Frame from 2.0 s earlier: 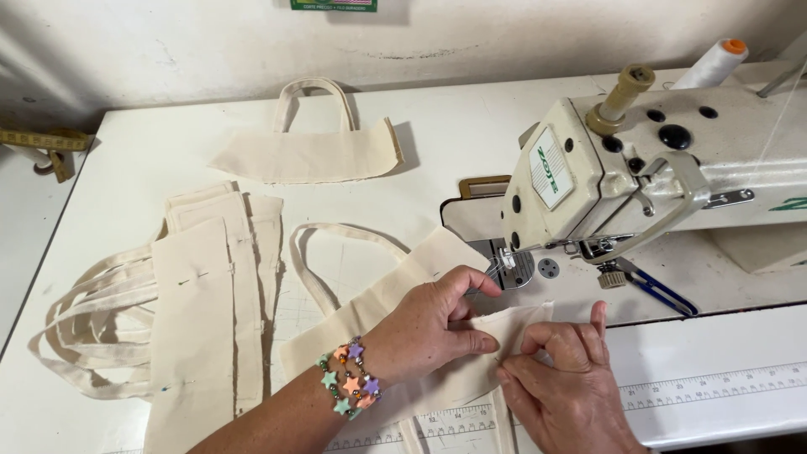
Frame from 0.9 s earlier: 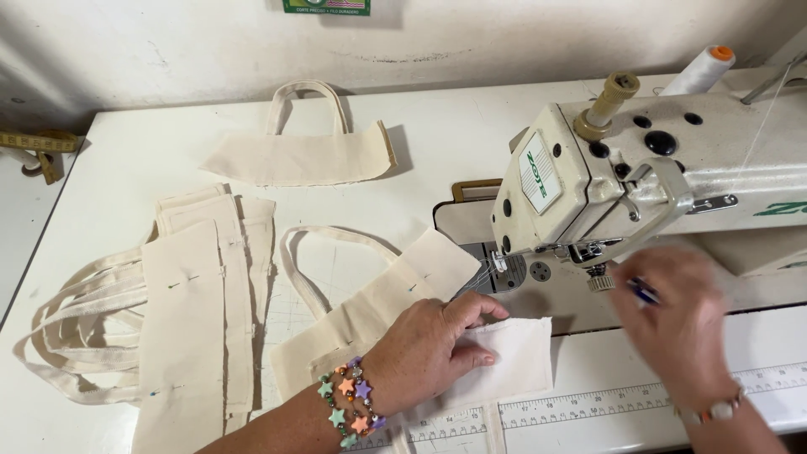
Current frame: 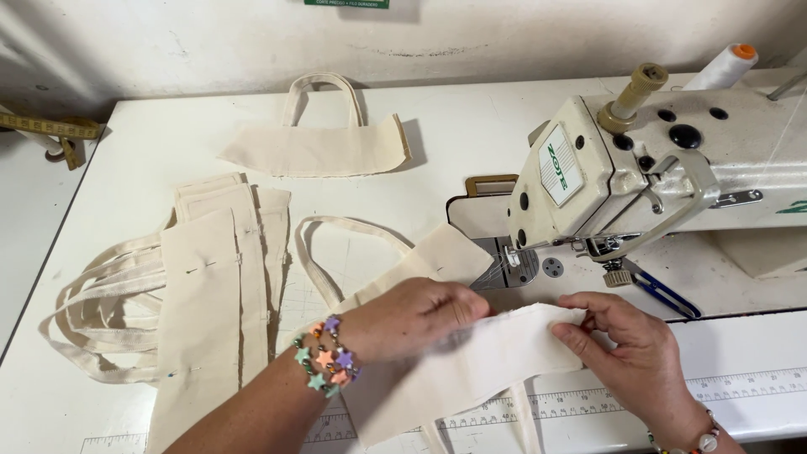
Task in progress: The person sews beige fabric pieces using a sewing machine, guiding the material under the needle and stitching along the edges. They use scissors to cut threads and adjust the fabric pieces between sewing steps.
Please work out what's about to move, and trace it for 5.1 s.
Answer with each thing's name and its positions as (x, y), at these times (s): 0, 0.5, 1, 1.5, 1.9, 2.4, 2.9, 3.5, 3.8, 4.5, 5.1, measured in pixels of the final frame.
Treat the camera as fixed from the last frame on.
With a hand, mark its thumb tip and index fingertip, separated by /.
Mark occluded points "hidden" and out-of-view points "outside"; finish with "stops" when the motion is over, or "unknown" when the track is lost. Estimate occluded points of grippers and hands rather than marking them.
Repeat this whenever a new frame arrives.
beige fabric panel with handle: (460, 368) (459, 376) (452, 380) (454, 377) (484, 392) stops
beige fabric panel with handle: (388, 285) (388, 285) (398, 304) (396, 297) (393, 330) (410, 367) (415, 360) (411, 360) (409, 360) (407, 364) (412, 367)
blue thread snips: (662, 293) (662, 293) (662, 293) (662, 293) (662, 293) (668, 302) (573, 357) (554, 329) (559, 326) (710, 293) (710, 293)
left hand: (483, 305)/(484, 312) (486, 357)/(471, 341) (446, 290)/(397, 256) (421, 267)/(410, 235) (419, 317)/(430, 287) (444, 347)/(427, 331) (448, 337)/(423, 325) (448, 339)/(436, 329) (449, 339)/(439, 329) (448, 343)/(434, 332) (452, 352)/(432, 336)
right hand: (557, 331)/(562, 304) (550, 334)/(554, 309) (544, 334)/(541, 306) (543, 337)/(544, 301) (585, 305)/(590, 291) (639, 303)/(638, 281) (561, 377)/(547, 352) (541, 352)/(537, 331) (550, 346)/(551, 329) (567, 326)/(565, 303) (637, 262)/(631, 279)

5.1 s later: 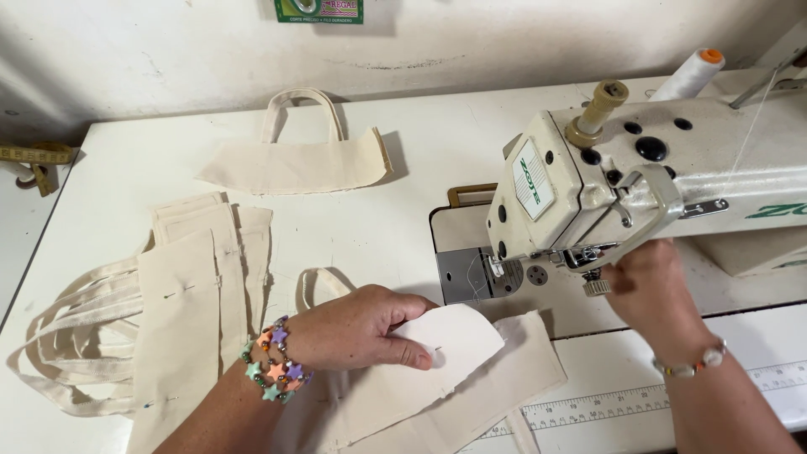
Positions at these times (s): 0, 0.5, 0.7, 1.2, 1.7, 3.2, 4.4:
beige fabric panel with handle: (391, 387) (406, 394) (406, 394) (402, 394) (412, 390) (410, 396) (448, 388)
left hand: (436, 366)/(417, 350) (448, 383)/(428, 359) (449, 383)/(429, 359) (449, 382)/(429, 360) (452, 380)/(442, 356) (455, 342)/(474, 293) (475, 348)/(497, 302)
right hand: (619, 264)/(613, 281) (554, 329)/(567, 294) (565, 317)/(587, 292) (558, 285)/(594, 267) (602, 286)/(599, 265) (472, 362)/(451, 364) (553, 315)/(553, 287)

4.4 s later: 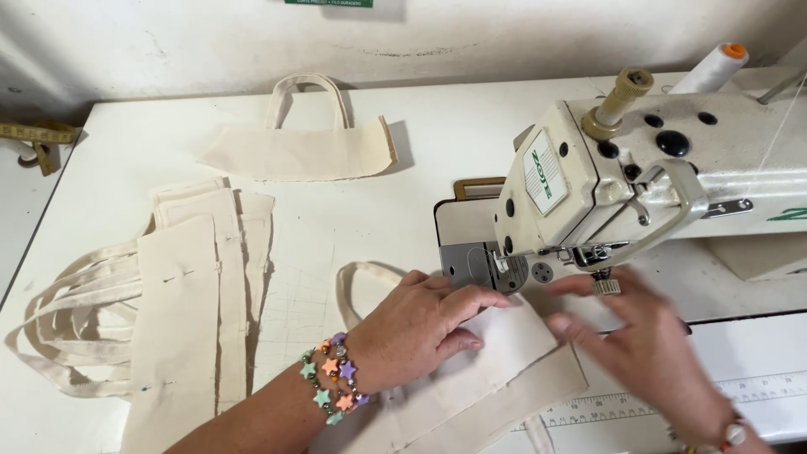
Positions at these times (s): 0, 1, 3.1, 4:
beige fabric panel with handle: (448, 385) (466, 350) (454, 331) (429, 329)
left hand: (477, 345)/(501, 300) (396, 381)/(385, 329) (387, 325)/(377, 288) (321, 271)/(360, 230)
right hand: (559, 315)/(560, 286) (549, 325)/(568, 318) (686, 246)/(679, 243) (393, 282)/(429, 285)

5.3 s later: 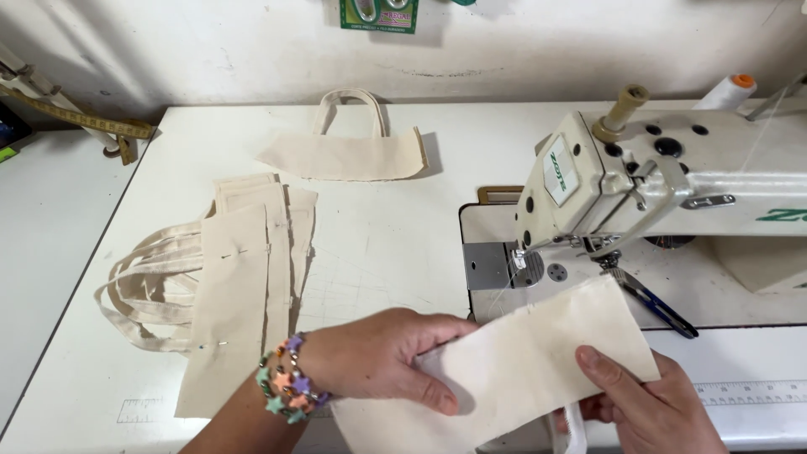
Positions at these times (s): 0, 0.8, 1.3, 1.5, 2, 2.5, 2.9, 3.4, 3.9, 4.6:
beige fabric panel with handle: (498, 372) (488, 382) (476, 372) (468, 365) (413, 369) (371, 324) (358, 319) (354, 327) (349, 326) (370, 294)
left hand: (455, 410)/(492, 353) (456, 389)/(464, 329) (440, 369)/(430, 335) (434, 359)/(434, 319) (452, 317)/(441, 312) (369, 264)/(358, 272) (324, 277)/(333, 268) (294, 300)/(295, 272) (274, 299)/(279, 273) (276, 291)/(265, 257)
right hand: (580, 349)/(559, 360) (575, 365)/(580, 340) (560, 367)/(573, 345) (554, 351)/(568, 349) (497, 306)/(504, 283) (506, 285)/(483, 265) (443, 394)/(478, 320) (424, 396)/(442, 328) (422, 377)/(433, 327) (467, 283)/(466, 269)

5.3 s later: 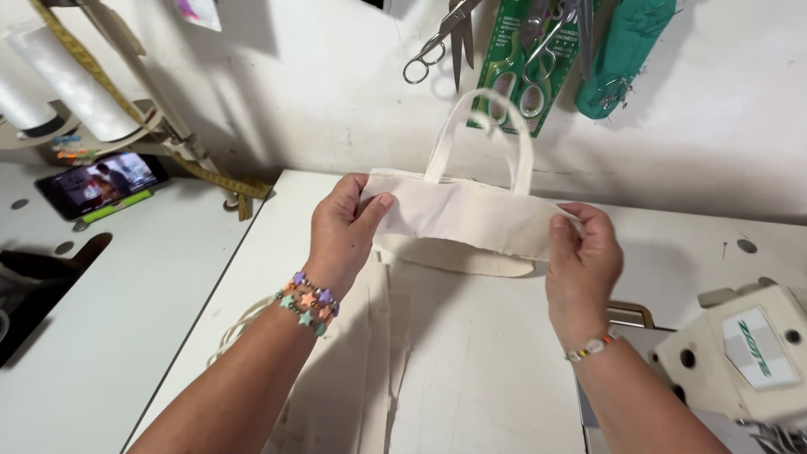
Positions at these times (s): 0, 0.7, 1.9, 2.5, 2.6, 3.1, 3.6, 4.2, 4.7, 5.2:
beige fabric panel with handle: (464, 217) (455, 250) stops
pinned beige fabric panel with handle: (338, 372) (338, 372) (335, 381) outside outside outside outside outside outside outside
left hand: (387, 199)/(382, 200) (395, 235)/(384, 212) (367, 328)/(364, 280) (533, 393)/(521, 387) (576, 416)/(562, 407) outside (593, 396)/(575, 356) outside/(660, 446) outside/(659, 449) outside/(663, 448)
right hand: (560, 222)/(562, 214) (516, 254)/(532, 229) outside/(538, 452) outside outside outside outside outside outside outside

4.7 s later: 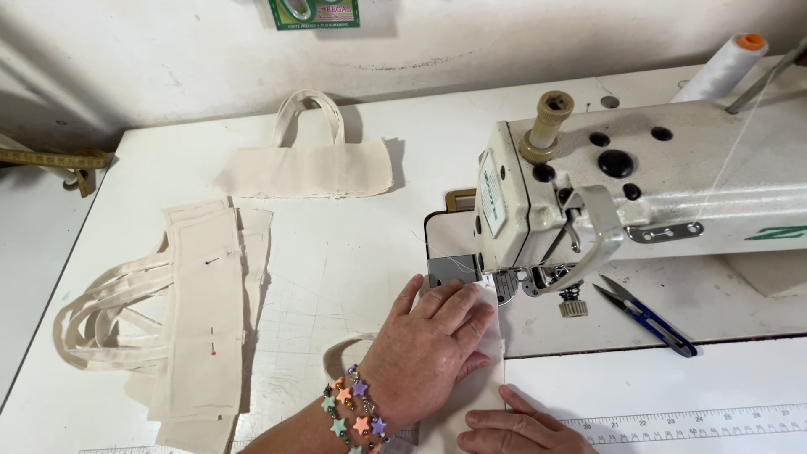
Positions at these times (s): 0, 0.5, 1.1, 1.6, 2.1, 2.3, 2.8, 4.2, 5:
pinned beige fabric panel with handle: (464, 391) (464, 390) (465, 388) (464, 383) (451, 348) (457, 344) (454, 343) (470, 372) (471, 386)
left hand: (484, 358)/(486, 311) (488, 350)/(496, 309) (491, 348)/(497, 301) (491, 348)/(496, 294) (476, 377)/(484, 295) (482, 382)/(488, 291) (476, 382)/(484, 290) (504, 399)/(504, 303) (492, 393)/(482, 309)
right hand: outside/(456, 436) outside/(458, 437) outside outside (506, 437)/(479, 396) (643, 337)/(701, 282) (762, 307)/outside (695, 331)/(729, 317) (497, 452)/(476, 420)

